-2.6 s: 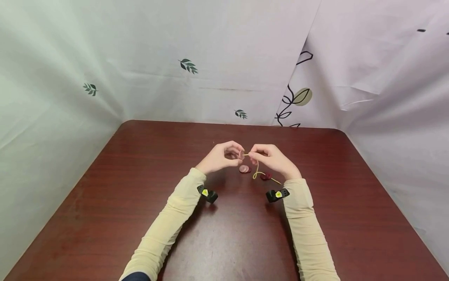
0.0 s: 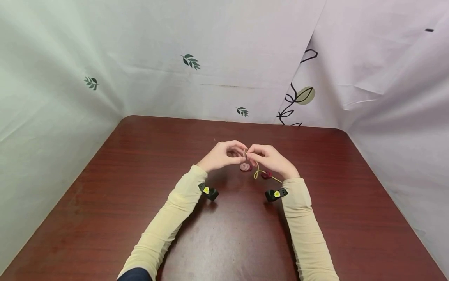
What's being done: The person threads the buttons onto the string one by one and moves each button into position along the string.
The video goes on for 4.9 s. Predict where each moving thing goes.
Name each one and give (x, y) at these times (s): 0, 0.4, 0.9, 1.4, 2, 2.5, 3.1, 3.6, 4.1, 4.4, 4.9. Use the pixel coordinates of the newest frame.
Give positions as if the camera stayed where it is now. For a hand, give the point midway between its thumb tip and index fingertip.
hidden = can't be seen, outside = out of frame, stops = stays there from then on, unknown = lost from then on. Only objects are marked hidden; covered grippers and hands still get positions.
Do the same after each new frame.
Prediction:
yellow string: (255, 174) (255, 175) (255, 174) (252, 174) (251, 174) (250, 172) (251, 163) (249, 157) (251, 158) stops
pink button: (246, 155) (247, 154) (247, 152) (246, 152) (246, 153) (247, 154) (248, 158) (250, 160) (256, 164) (260, 166) (264, 170)
left hand: (244, 156) (244, 156) (243, 153) (240, 151) (240, 150) (238, 145) (232, 137) (227, 132) stops
right hand: (246, 158) (246, 154) (246, 154) (244, 149) (241, 154) (243, 155) (244, 159) (247, 162) (253, 167) (256, 168) (260, 171)

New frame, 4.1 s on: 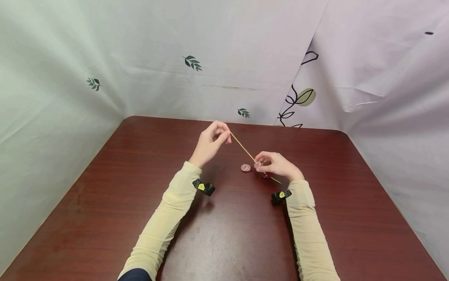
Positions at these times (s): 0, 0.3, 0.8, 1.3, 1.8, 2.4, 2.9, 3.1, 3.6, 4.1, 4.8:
yellow string: (253, 158) (253, 158) (254, 159) (250, 164) (247, 169) (248, 172) (254, 171) stops
pink button: (257, 165) (261, 167) (265, 171) (261, 174) stops
left hand: (226, 132) (227, 132) (227, 133) (230, 136) (237, 143) (241, 147) (241, 147) (242, 149) (243, 160) (246, 171) (241, 173)
right hand: (254, 167) (257, 169) (261, 172) (261, 163) (244, 144) (243, 150) (249, 149) (251, 149) (252, 150) stops

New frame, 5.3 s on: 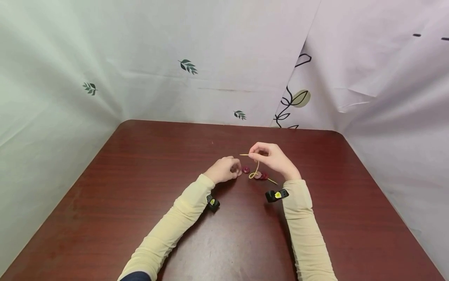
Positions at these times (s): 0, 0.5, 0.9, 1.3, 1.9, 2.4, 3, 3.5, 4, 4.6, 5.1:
pink button: (239, 168) (236, 162) (236, 156) (237, 153) (238, 152) (238, 152) (239, 152) (239, 153) (241, 153) stops
left hand: (236, 174) (235, 163) (234, 157) (234, 152) (235, 151) (236, 152) (236, 152) (237, 152) (238, 153) stops

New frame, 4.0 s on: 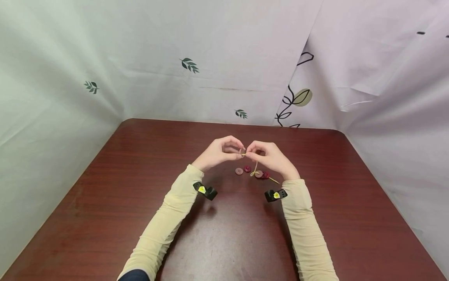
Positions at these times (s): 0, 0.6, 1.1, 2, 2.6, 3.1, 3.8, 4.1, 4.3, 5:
pink button: (243, 152) (246, 153) (246, 152) (246, 150) (245, 154) (245, 156) (247, 162) (248, 163) (249, 165) (257, 170)
left hand: (240, 152) (242, 155) (242, 154) (240, 153) (240, 152) (236, 149) (232, 141) (230, 138) stops
right hand: (244, 156) (243, 155) (244, 154) (242, 153) (240, 155) (241, 157) (244, 164) (244, 166) (245, 167) (254, 172)

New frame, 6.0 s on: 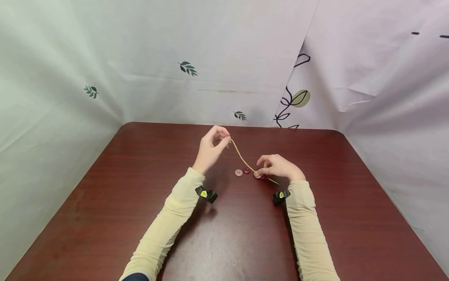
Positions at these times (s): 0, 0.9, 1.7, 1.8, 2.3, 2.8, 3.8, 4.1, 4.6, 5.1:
yellow string: (248, 166) (250, 169) (256, 167) (256, 167) (258, 167) stops
pink button: (239, 173) (239, 173) (239, 173) (239, 173) (239, 173) (237, 174) (235, 181) stops
left hand: (226, 136) (235, 143) (239, 156) (239, 161) (239, 175) (235, 176) (233, 189) (231, 190) (230, 193) (230, 189)
right hand: (256, 170) (237, 147) (246, 149) (246, 149) (246, 150) stops

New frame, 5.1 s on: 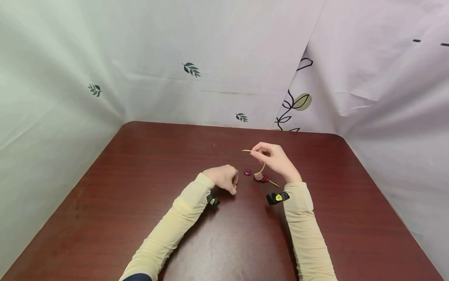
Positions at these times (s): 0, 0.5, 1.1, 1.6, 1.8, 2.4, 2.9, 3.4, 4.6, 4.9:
yellow string: (262, 170) (261, 170) (260, 169) (258, 171) (257, 172) (257, 172) (255, 174) (254, 176) stops
pink button: (235, 185) (237, 173) (235, 157) (236, 155) (236, 155) (237, 155) (239, 157) (241, 159) (245, 157) (245, 156)
left hand: (231, 190) (236, 175) (233, 158) (234, 157) (234, 157) (235, 158) (236, 158) (239, 160) stops
right hand: (249, 154) (249, 154) (248, 155) (246, 163) (246, 165) (245, 166) (245, 165) (242, 166) (244, 161) (243, 159)

